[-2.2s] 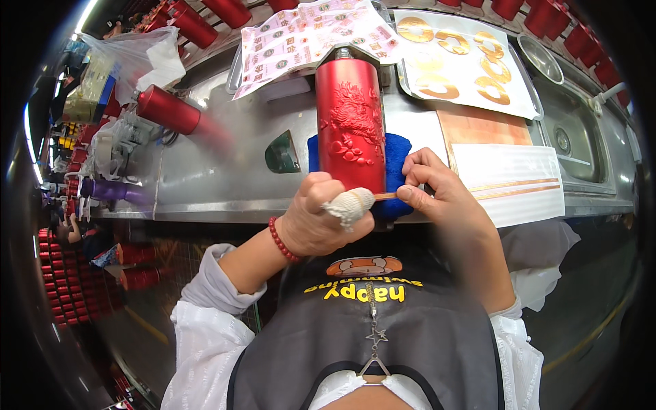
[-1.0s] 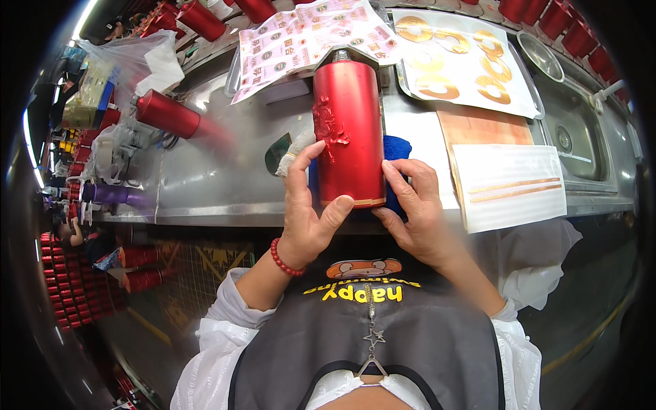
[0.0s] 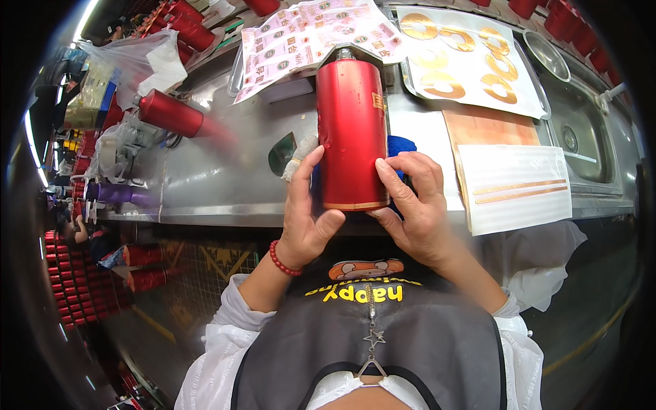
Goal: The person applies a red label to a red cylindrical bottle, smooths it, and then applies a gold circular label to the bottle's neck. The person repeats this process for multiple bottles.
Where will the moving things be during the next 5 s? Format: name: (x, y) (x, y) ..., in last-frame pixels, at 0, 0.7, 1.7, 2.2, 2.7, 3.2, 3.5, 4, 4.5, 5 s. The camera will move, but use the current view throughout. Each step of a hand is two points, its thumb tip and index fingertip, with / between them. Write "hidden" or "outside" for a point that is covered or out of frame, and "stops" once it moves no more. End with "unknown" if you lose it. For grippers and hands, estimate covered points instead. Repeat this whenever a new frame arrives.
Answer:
left hand: (348, 214)/(317, 149) (349, 199)/(323, 147) (346, 201)/(325, 147) (347, 204)/(324, 147) (338, 199)/(323, 142) (355, 206)/(324, 145) (354, 203)/(325, 144) (354, 201)/(323, 143) (356, 199)/(321, 143) (338, 211)/(326, 190)
right hand: (378, 206)/(378, 162) (386, 220)/(363, 205) (385, 229)/(366, 214) (394, 226)/(374, 209) (389, 226)/(367, 212) (397, 223)/(377, 201) (399, 224)/(382, 198) (398, 225)/(382, 201) (393, 224)/(373, 206) (391, 222)/(364, 205)

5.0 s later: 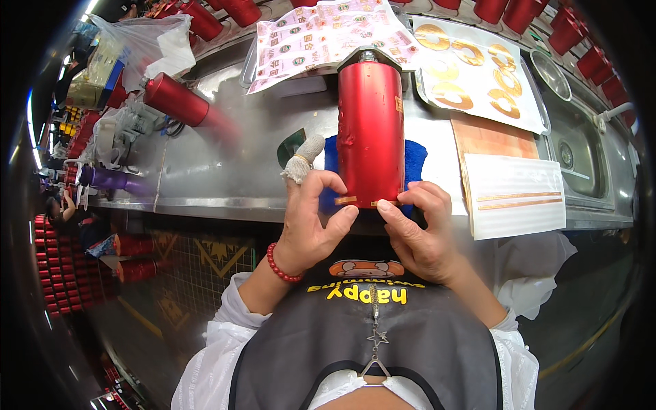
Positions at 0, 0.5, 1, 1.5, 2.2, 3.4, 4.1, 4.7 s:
dark green scraper: hidden hidden hidden hidden hidden (435, 213) (397, 206) (407, 209)
left hand: (351, 208)/(340, 188) (336, 193)/(340, 170) (363, 198)/(342, 148) (363, 196)/(340, 145) (367, 198)/(341, 147) (359, 223)/(368, 224) (373, 208)/(349, 152) (373, 205)/(363, 160)

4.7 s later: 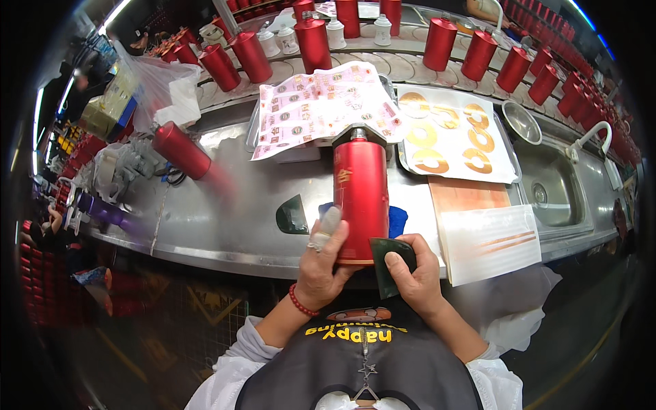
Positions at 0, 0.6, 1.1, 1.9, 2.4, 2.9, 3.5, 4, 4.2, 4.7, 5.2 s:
red embossed bottle: (361, 200) (362, 194) (369, 196) (129, 290) (141, 286) (132, 282) stops
red embossed bottle: (182, 151) (182, 151) (182, 151) (182, 151) (182, 151) (186, 150) (259, 200) (275, 215) (272, 225) stops
thin gold strip label: (355, 262) (366, 260) (370, 254) hidden hidden hidden hidden hidden hidden hidden hidden
gold ring label: (481, 138) (481, 138) (481, 138) hidden hidden hidden hidden (492, 142) (501, 153) (514, 167) (541, 191)
left hand: (362, 261)/(354, 224) (373, 260)/(361, 215) (361, 130)/(373, 139) (106, 285)/(105, 289) (116, 278)/(115, 288) (261, 245)/(265, 229) (233, 220)/(219, 170) (236, 216)/(241, 178) (227, 224)/(234, 185) (220, 228)/(228, 185) (241, 227)/(259, 178)
right hand: (388, 253)/(392, 244) (393, 255)/(397, 245) (393, 256)/(396, 218) (337, 233)/(317, 227) (214, 122)/(192, 117) (171, 127)/(177, 117) (247, 171)/(246, 155) (501, 146)/(491, 133) (511, 161)/(508, 157) (520, 163)/(528, 164) (547, 191)/(552, 199)

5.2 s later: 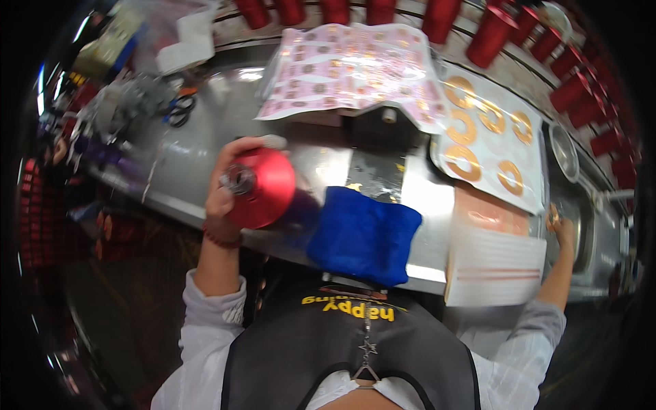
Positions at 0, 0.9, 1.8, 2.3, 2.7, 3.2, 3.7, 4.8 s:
red embossed bottle: (264, 189) (261, 196) (256, 175) (256, 175) (256, 175) (267, 175) stops
dark green scraper: hidden (316, 222) (308, 183) (304, 160) (312, 180) (320, 198) hidden hidden
gold ring label: (555, 217) (279, 158) (268, 189) (256, 203) (253, 171) (279, 172) stops
left hand: (228, 195)/(260, 137) (228, 228)/(248, 158) (228, 187)/(228, 183) (241, 229)/(246, 201) (233, 151)/(223, 157) (252, 184)/(260, 138) (254, 181)/(260, 134) (249, 182)/(263, 132)
right hand: (560, 219)/(562, 228) (291, 176)/(299, 188) (301, 186)/(306, 180) (281, 217)/(268, 207) (260, 188)/(288, 187) (304, 149)/(311, 171) (284, 175)/(301, 157) (285, 173)/(298, 144)

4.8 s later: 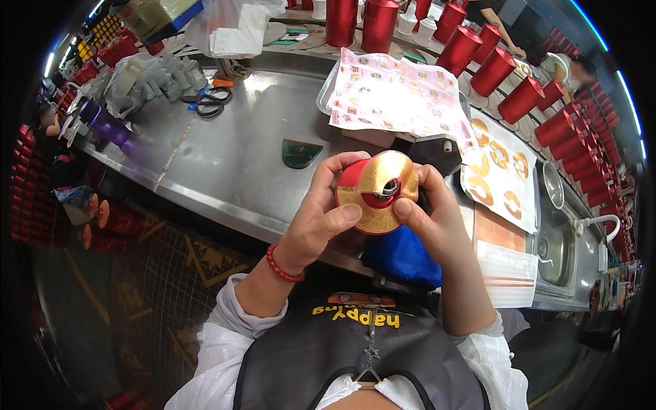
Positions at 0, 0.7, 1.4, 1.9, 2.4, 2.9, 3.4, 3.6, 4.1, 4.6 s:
gold ring label: (381, 195) (383, 194) (381, 176) stops
left hand: (360, 207)/(359, 154) (355, 174)/(365, 157) (382, 232)/(389, 229) (374, 230)/(371, 222) (368, 225)/(352, 217) (371, 210)/(339, 172) (364, 204)/(342, 167) (363, 207)/(342, 170) (382, 230)/(370, 213) (380, 236)/(369, 220)
right hand: (396, 203)/(395, 175) (391, 212)/(396, 174) (392, 205)/(400, 185) (394, 202)/(394, 179) (391, 191)/(398, 182) (387, 196)/(395, 175) (393, 193)/(399, 173) stops

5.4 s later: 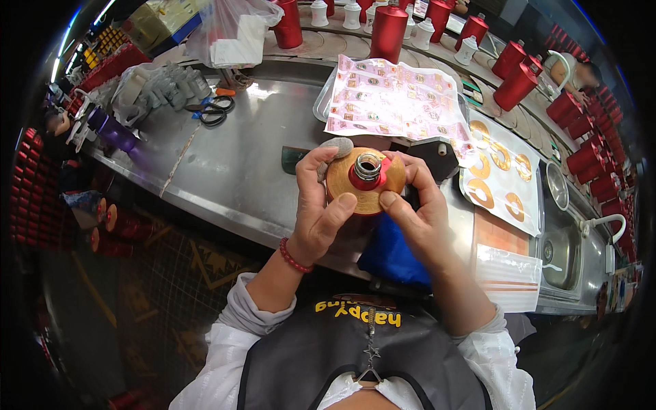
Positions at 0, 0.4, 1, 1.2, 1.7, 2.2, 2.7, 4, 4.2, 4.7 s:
red embossed bottle: (363, 192) (361, 192) (359, 192) (357, 192) (343, 199) stops
gold ring label: (365, 181) (364, 183) (362, 183) (359, 185) (344, 192) stops
left hand: (353, 200)/(333, 151) (363, 201)/(345, 161) (356, 202)/(343, 155) (361, 209)/(334, 159) (305, 183)/(316, 149) (337, 205)/(325, 156) (344, 210)/(326, 155) (345, 211)/(328, 154) (338, 211)/(326, 152) (335, 207)/(329, 154)
right hand: (384, 197)/(387, 179) (378, 190)/(388, 181) (379, 190)/(387, 179) (380, 189)/(385, 174) (392, 197)/(380, 174) (372, 200)/(370, 169) (366, 200)/(371, 164) (364, 196)/(359, 160) (365, 192)/(360, 159) (352, 216)/(354, 164)

